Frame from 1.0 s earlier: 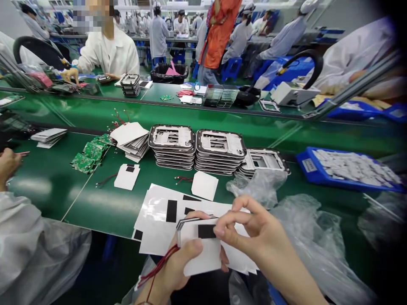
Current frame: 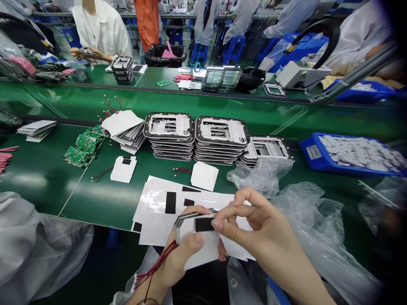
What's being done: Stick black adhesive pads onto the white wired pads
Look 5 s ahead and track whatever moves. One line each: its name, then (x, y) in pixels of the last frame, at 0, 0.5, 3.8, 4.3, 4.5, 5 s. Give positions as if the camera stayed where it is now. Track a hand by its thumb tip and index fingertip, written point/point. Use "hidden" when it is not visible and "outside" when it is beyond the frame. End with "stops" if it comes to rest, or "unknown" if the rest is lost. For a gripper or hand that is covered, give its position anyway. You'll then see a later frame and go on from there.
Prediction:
stack of white wired pads: (198, 240) (197, 239) (178, 192) (139, 212) (137, 214) (131, 219)
white pad with red wires: (199, 242) (198, 242) (178, 192) (141, 211) (138, 214) (130, 219)
black adhesive pad: (204, 225) (203, 223) (186, 187) (143, 208) (139, 206) (131, 201)
left hand: (202, 234)/(206, 213) (202, 232)/(206, 213) (168, 129)/(177, 129) (152, 82)/(154, 75) unknown

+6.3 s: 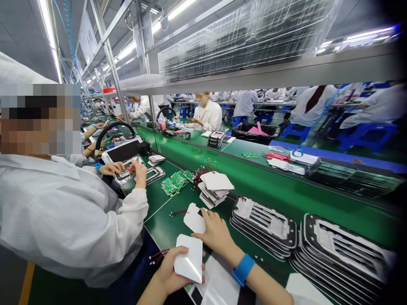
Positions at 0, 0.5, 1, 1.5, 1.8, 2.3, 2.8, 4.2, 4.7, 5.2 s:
stack of white wired pads: (189, 258) (189, 258) (189, 258) (190, 258) (191, 258) (190, 259) (190, 259) (243, 299) (242, 294) (242, 294)
white pad with red wires: (189, 258) (189, 258) (189, 258) (190, 258) (191, 258) (190, 259) (190, 259) (243, 299) (242, 294) (242, 294)
left hand: (187, 249)/(198, 246) (186, 248)/(200, 248) (186, 248)/(201, 248) (187, 247)/(200, 245) (187, 247)/(201, 246) (186, 248)/(201, 246) (186, 248)/(199, 242) (241, 287)/(251, 269) (242, 285)/(245, 265) (243, 286)/(247, 265)
right hand: (196, 232)/(201, 210) (196, 225)/(198, 208) (190, 224)/(191, 205) (188, 221)/(188, 206) (190, 227)/(187, 204) (190, 225)/(187, 208) (188, 223)/(188, 210) outside outside outside

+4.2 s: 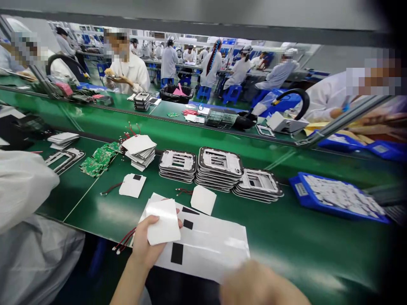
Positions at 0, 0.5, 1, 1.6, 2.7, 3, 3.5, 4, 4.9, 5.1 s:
stack of white wired pads: (163, 221) (167, 217) (166, 217) (194, 250) (195, 252) (195, 251) (194, 250) (194, 250) (184, 228) (174, 231)
white pad with red wires: (163, 221) (167, 217) (166, 217) (194, 252) (196, 253) (196, 252) (195, 251) (195, 251) (186, 225) (198, 208)
black adhesive pad: (188, 225) (188, 222) (199, 217) (207, 239) (202, 238) (202, 237) (201, 237) (200, 236) (191, 214) (206, 197)
left hand: (160, 216)/(169, 199) (166, 212)/(169, 198) (166, 212)/(169, 197) (197, 253)/(201, 227) (200, 243)/(202, 231) (200, 244)/(202, 231) (199, 241)/(201, 230) (198, 241)/(201, 229) (189, 235)/(188, 213) (177, 236)/(189, 224)
right hand: (203, 272)/(196, 255) (193, 224)/(189, 228) (205, 217)/(205, 223) (214, 240)/(216, 237) (212, 235)/(234, 228) (212, 233)/(234, 228) (209, 238)/(229, 230) (210, 235)/(226, 230) unknown

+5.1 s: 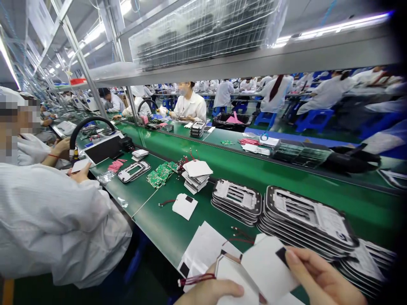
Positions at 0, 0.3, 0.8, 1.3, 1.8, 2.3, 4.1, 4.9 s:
stack of white wired pads: (234, 281) (196, 267) (163, 252) (165, 249) (191, 247) (231, 258) (231, 268) hidden
white pad with red wires: (270, 267) (194, 210) (182, 206) (180, 203) (184, 204) stops
black adhesive pad: (283, 256) (200, 199) (188, 198) stops
left hand: (240, 290)/(254, 283) (196, 265)/(206, 246) (161, 250)/(170, 232) (165, 255)/(173, 237) (187, 249)/(199, 233) (226, 243)/(234, 234) (235, 259)/(231, 240) unknown
right hand: (279, 242)/(276, 244) (200, 196)/(200, 202) (182, 201)/(186, 196) (178, 207)/(180, 198) unknown

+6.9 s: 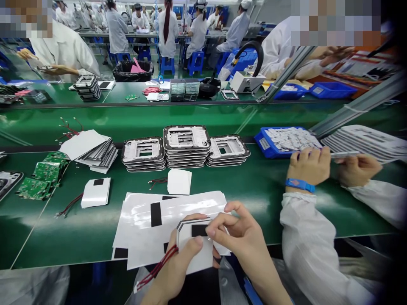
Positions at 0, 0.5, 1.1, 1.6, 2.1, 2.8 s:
stack of white wired pads: (195, 245) (194, 245) (194, 244) (178, 231) (168, 242) (146, 234)
black adhesive pad: (200, 230) (199, 229) (198, 228) (182, 215) (170, 223) (145, 211)
left hand: (201, 235)/(199, 216) (200, 232)/(198, 216) (199, 230)/(198, 215) (184, 220)/(185, 206) (172, 249)/(174, 207) (137, 230)/(148, 203)
right hand: (208, 226)/(228, 215) (207, 225)/(226, 215) (205, 222)/(223, 216) (191, 209)/(199, 206) (171, 218)/(164, 215) (139, 210)/(143, 212)

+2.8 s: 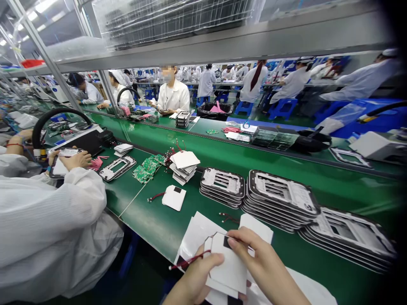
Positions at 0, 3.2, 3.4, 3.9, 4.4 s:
stack of white wired pads: (224, 266) (215, 244) (210, 239) (215, 243) (224, 250)
black adhesive pad: (228, 242) (219, 220) (216, 217) (221, 220) (232, 227)
right hand: (228, 237)/(225, 242) (227, 272)/(211, 204) (231, 260)/(217, 203) (239, 265)/(226, 205) (250, 286)/(238, 208)

